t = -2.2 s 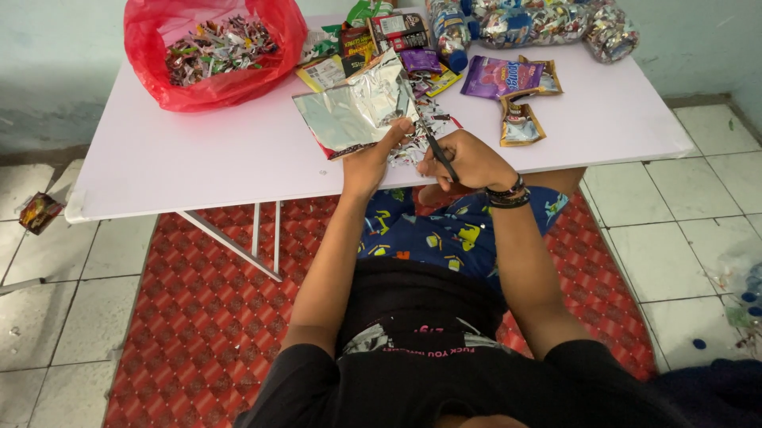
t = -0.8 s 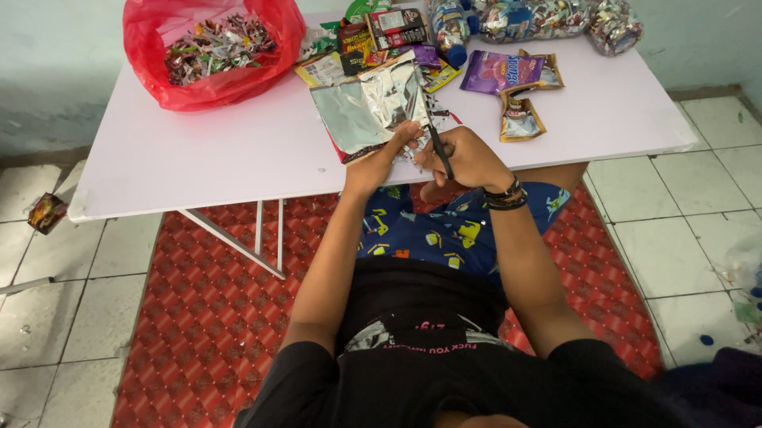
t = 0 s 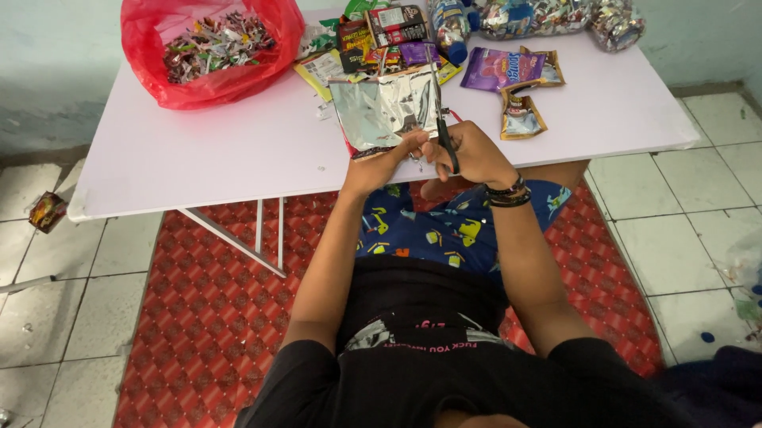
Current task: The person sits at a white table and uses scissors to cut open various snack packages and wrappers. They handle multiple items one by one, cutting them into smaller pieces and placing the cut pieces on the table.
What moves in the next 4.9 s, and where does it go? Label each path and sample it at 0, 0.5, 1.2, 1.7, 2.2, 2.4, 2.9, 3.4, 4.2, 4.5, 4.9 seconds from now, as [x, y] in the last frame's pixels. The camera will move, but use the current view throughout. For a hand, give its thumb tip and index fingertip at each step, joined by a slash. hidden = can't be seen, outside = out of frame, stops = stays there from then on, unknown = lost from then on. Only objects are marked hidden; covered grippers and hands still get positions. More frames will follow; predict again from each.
red wrapper with silver foil lining: [383, 111] [386, 114] [359, 106] [357, 105] [356, 103] [358, 103] [360, 108] [358, 103] stops
left hand: [426, 142]/[422, 149] [424, 142]/[421, 148] [414, 123]/[415, 130] [410, 122]/[412, 122] [408, 120]/[411, 119] [410, 120]/[414, 122] [411, 123]/[413, 131] [407, 120]/[412, 127] [406, 118]/[409, 130] [405, 119]/[411, 132] [401, 122]/[410, 137]
right hand: [412, 149]/[429, 168] [423, 149]/[432, 164] [426, 148]/[431, 164] [426, 146]/[435, 165] [427, 145]/[438, 165] [425, 145]/[437, 164] [424, 151]/[436, 170] [427, 147]/[437, 167] [424, 157]/[438, 172] [423, 160]/[435, 178] [421, 168]/[436, 183]

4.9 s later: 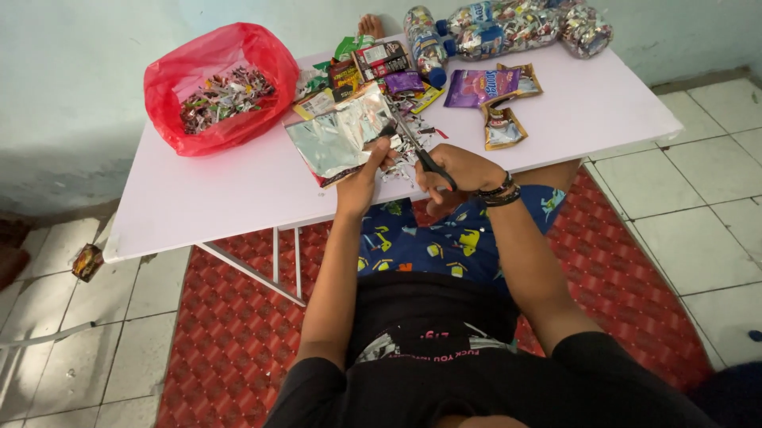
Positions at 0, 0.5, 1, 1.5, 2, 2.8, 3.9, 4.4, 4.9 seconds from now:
black-handled scissors: [419, 151] [424, 146] [424, 140] [430, 134] [440, 129] stops
right hand: [406, 185]/[423, 198] [407, 177]/[426, 193] [409, 171]/[426, 189] [414, 162]/[424, 176] [418, 156]/[420, 171] [417, 160]/[419, 172] [413, 167]/[417, 163] stops

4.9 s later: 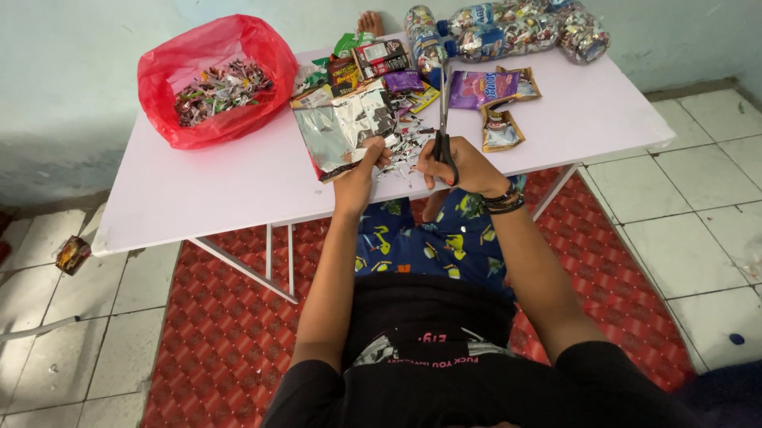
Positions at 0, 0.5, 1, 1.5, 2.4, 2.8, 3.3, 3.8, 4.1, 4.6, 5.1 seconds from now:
black-handled scissors: [443, 133] [438, 131] [451, 92] [459, 105] [460, 90] [431, 73] [432, 60] [427, 68] [465, 72] [452, 90] [451, 98]
red wrapper with silver foil lining: [344, 128] [364, 125] [380, 121] [385, 99] [399, 104] [404, 106] [394, 108] [370, 101] [381, 107] [369, 97] [378, 109]
left hand: [381, 140]/[392, 153] [387, 139]/[387, 151] [391, 145]/[386, 158] [374, 129]/[361, 128] [387, 140]/[385, 133] [386, 140]/[388, 134] [388, 142]/[383, 133] [374, 133]/[364, 122] [375, 134]/[367, 120] [366, 129]/[356, 112] [382, 135]/[365, 114]
right hand: [414, 165]/[418, 166] [408, 164]/[412, 168] [403, 121]/[415, 106] [410, 107]/[423, 107] [411, 103]/[425, 101] [402, 111]/[434, 112] [395, 85]/[405, 89] [380, 96]/[387, 104] [417, 89]/[424, 99] [404, 118]/[413, 107] [400, 117]/[410, 107]

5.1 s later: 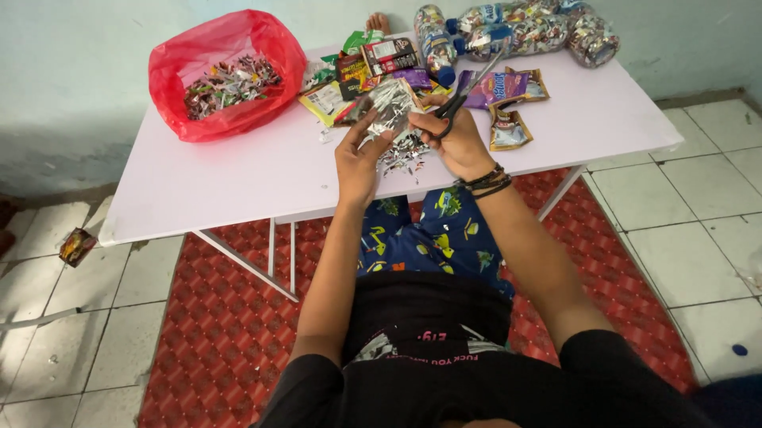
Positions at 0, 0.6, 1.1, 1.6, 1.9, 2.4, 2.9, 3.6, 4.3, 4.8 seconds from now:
black-handled scissors: [460, 97] [455, 104] [457, 103] [462, 102] [459, 107] [464, 103] [432, 169] [419, 154] stops
red wrapper with silver foil lining: [387, 107] [381, 111] [381, 103] [373, 97] [382, 106] [380, 100] [366, 93] [383, 101] [389, 101] [389, 100]
left hand: [390, 132]/[374, 111] [378, 125]/[380, 121] [389, 132]/[393, 131] [385, 132]/[384, 120] [392, 136]/[389, 125] [392, 133]/[393, 130] [375, 126]/[379, 125] [384, 133]/[387, 131] [386, 135]/[389, 136] [386, 136]/[390, 136]
right hand: [408, 115]/[418, 105] [405, 105]/[419, 105] [404, 107]/[420, 103] [410, 105]/[422, 101] [405, 107]/[421, 107] [409, 103]/[424, 104] [421, 197]/[424, 200] [413, 184]/[423, 198] [406, 186]/[421, 199] [406, 182]/[427, 195]

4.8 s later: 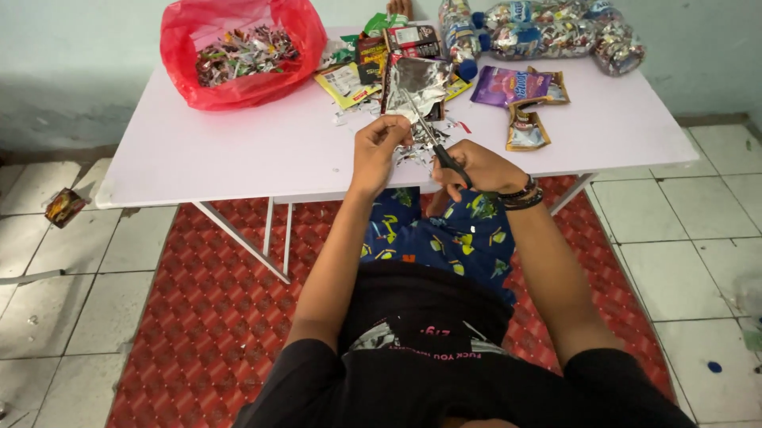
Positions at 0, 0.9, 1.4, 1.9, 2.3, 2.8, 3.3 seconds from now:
black-handled scissors: [437, 146] [480, 105] [491, 113] [490, 110] [495, 81] [496, 57] [488, 68]
red wrapper with silver foil lining: [416, 88] [408, 90] [394, 88] [403, 90] [400, 79] [410, 76] [399, 131]
left hand: [408, 125]/[412, 125] [429, 131]/[423, 119] [408, 119]/[412, 116] [424, 134]/[427, 124] [426, 127]/[426, 112] [432, 112]/[408, 60] [427, 96]/[424, 85]
right hand: [424, 174]/[444, 189] [424, 113]/[435, 108] [436, 114]/[450, 114] [431, 111]/[445, 108] [434, 89]/[452, 83] [431, 73]/[441, 70] [423, 91]/[433, 83]

